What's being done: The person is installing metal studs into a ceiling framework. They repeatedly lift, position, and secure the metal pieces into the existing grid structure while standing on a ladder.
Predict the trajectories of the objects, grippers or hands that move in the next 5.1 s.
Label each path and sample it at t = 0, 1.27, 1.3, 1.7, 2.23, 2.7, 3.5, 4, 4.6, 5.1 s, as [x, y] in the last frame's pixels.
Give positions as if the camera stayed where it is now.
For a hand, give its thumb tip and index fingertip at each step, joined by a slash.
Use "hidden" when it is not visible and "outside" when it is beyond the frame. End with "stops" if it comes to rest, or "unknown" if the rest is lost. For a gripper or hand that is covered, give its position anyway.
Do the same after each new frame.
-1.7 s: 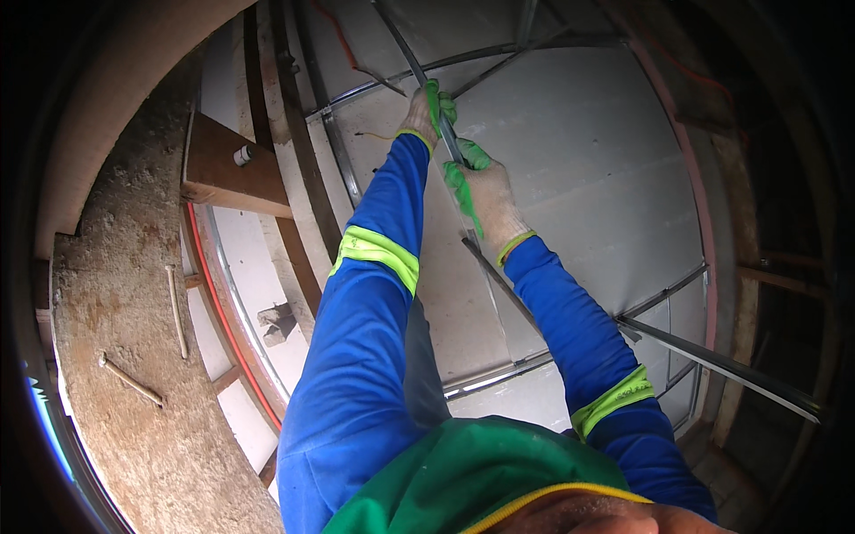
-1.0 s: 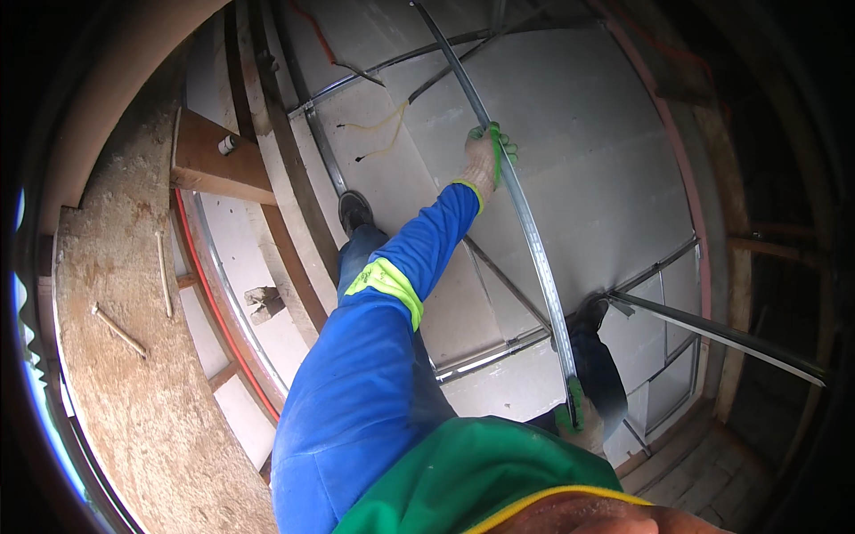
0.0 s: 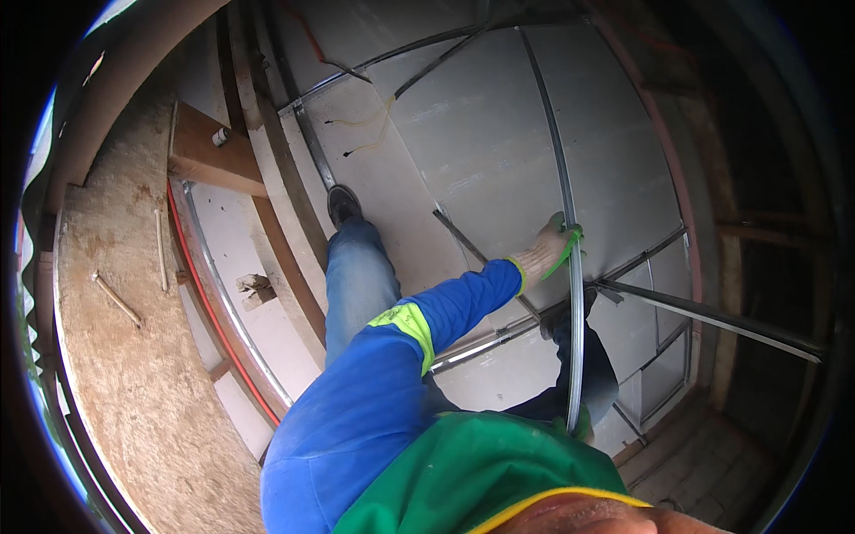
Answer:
long silver metal stud: [569, 214] [578, 148] [576, 148] [575, 148] [547, 227] [564, 166] [535, 244] [486, 206] [514, 186] [451, 191]
left hand: [577, 232]/[572, 221] [534, 272]/[529, 244] [535, 271]/[531, 244] [534, 256]/[529, 230] [550, 246]/[542, 251] [584, 203]/[582, 204] [563, 281]/[560, 286] [496, 192]/[494, 197] [515, 161]/[513, 169] [463, 179]/[456, 180]
right hand: [558, 419]/[574, 399] [596, 235]/[601, 230] [596, 236]/[601, 231] [579, 228]/[583, 220] [548, 413]/[561, 391] [564, 305]/[580, 286] [565, 439]/[581, 421] [549, 374]/[561, 338] [600, 348]/[603, 310] [508, 342]/[516, 311]

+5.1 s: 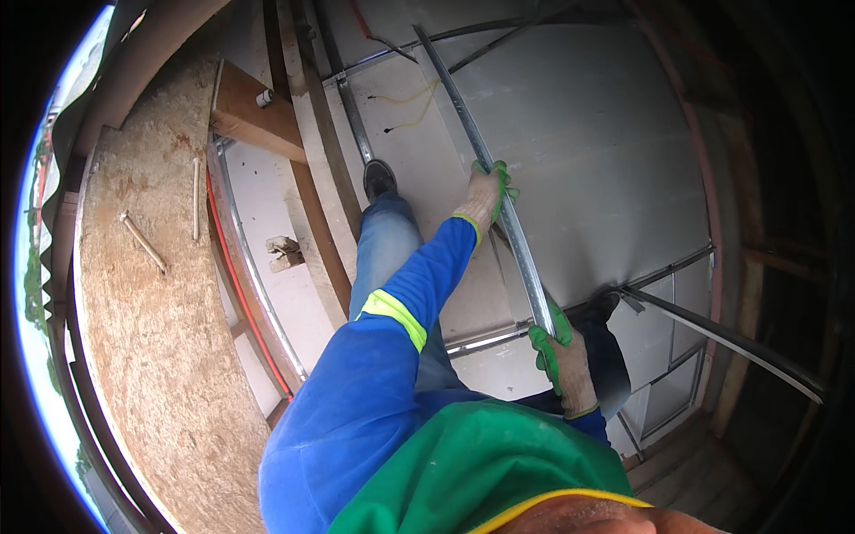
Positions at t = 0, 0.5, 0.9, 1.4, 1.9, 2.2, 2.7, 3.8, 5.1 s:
long silver metal stud: [490, 176] [490, 202] [524, 178] [540, 180] [547, 182] [547, 190] [556, 196] [510, 138] [541, 187]
left hand: [502, 166]/[496, 166] [482, 150]/[483, 155] [532, 168]/[529, 171] [496, 178]/[478, 156] [340, 175]/[309, 153] stops
right hand: [531, 332]/[542, 302] [523, 341]/[523, 301] [543, 335]/[560, 301] [557, 336]/[575, 302] [572, 323]/[590, 297] [568, 319]/[581, 295] [566, 312]/[575, 299] [528, 273]/[537, 258] [540, 363]/[553, 339]

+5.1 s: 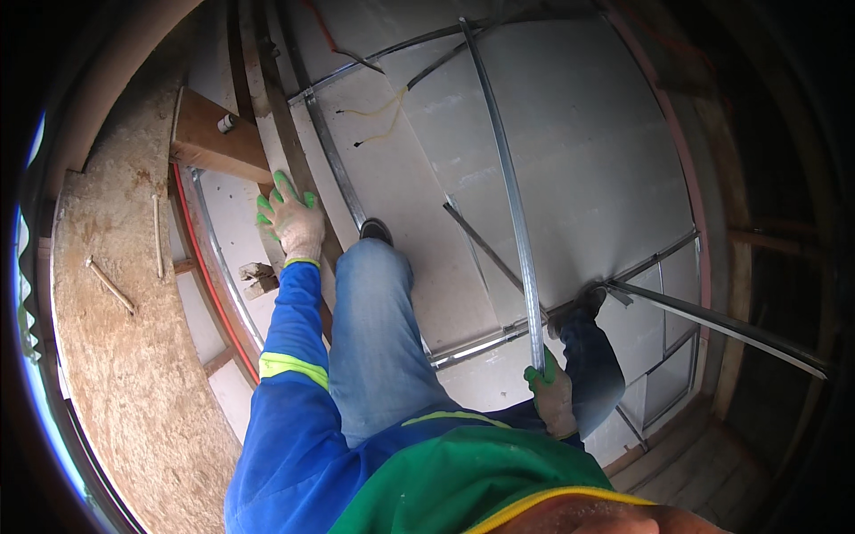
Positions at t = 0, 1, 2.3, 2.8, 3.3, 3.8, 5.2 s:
long silver metal stud: [513, 190] [490, 196] [495, 132] [497, 53] [492, 143] [537, 203] [608, 107]
right hand: [528, 369]/[539, 343] [519, 367]/[528, 344] [503, 259]/[517, 230] [499, 126]/[509, 114] [501, 281]/[514, 263] [536, 407]/[550, 390] [646, 197]/[649, 180]

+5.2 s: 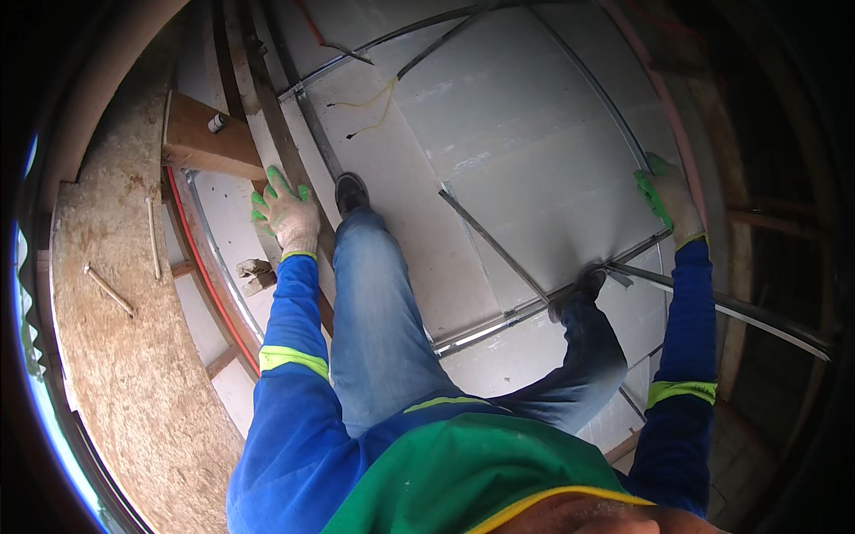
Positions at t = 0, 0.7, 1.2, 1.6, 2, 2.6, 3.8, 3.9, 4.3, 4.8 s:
long silver metal stud: [597, 87] [580, 164] [484, 132] [485, 105] [447, 166] [489, 165] [514, 151] [528, 140] [498, 160] [488, 173]
right hand: [640, 175]/[642, 158] [614, 372]/[621, 345] [562, 284]/[577, 251] [591, 232]/[592, 190] [512, 315]/[516, 285] [584, 284]/[543, 279] [622, 280]/[596, 261] [641, 272]/[609, 248] [587, 304]/[575, 263] [563, 311]/[554, 268]

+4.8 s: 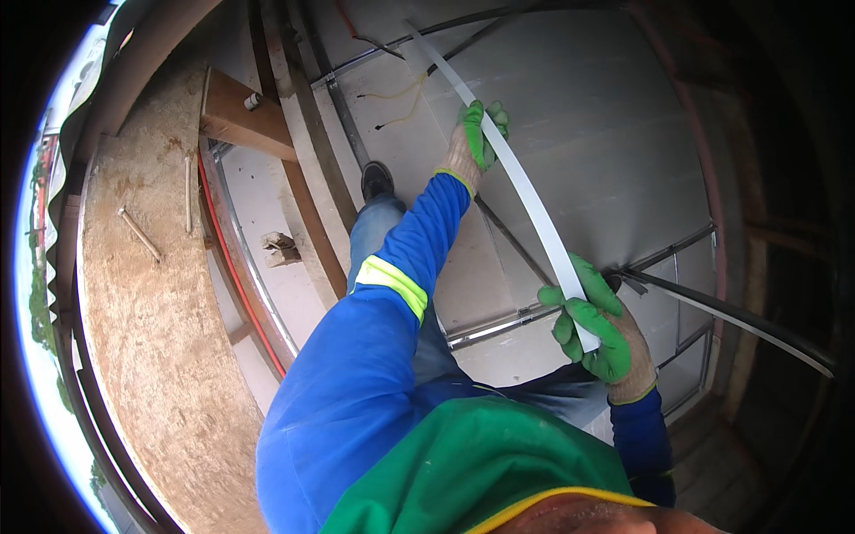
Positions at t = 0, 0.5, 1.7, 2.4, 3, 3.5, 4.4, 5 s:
long silver metal stud: [512, 166] [520, 164] [555, 150] [512, 191] [549, 192] [598, 167] [544, 178] [484, 174]
left hand: [474, 100]/[484, 100] [483, 94]/[481, 91] [511, 16]/[514, 10] [518, 172]/[508, 170] [546, 157]/[522, 148] [569, 119]/[556, 119] [542, 143]/[512, 132] [489, 154]/[472, 142]
right hand: [575, 299]/[569, 259] [599, 291]/[576, 257] [558, 374]/[569, 309] [564, 372]/[568, 330] [615, 342]/[606, 323] [683, 303]/[676, 272] [621, 327]/[604, 313] [546, 332]/[539, 312]

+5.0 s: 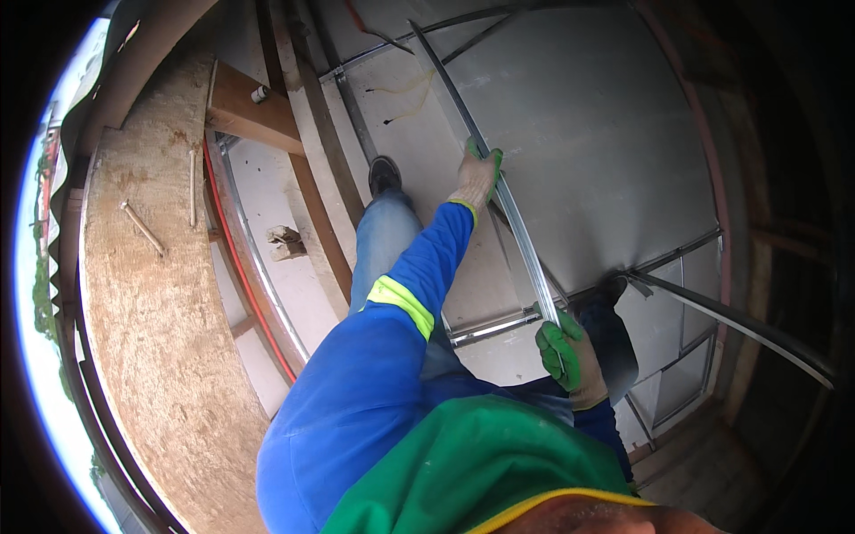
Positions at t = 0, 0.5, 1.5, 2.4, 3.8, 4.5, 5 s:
long silver metal stud: [493, 171] [499, 177] [531, 203] [567, 200] [635, 113] [664, 91] [705, 62]
left hand: [498, 152]/[481, 138] [499, 151]/[479, 136] [494, 180]/[484, 164] unknown
right hand: [551, 333]/[545, 312] [542, 329]/[545, 296] [600, 392]/[618, 368] [582, 417]/[587, 408] [672, 214]/[671, 203] [724, 179]/[721, 171] [778, 119]/[775, 120]

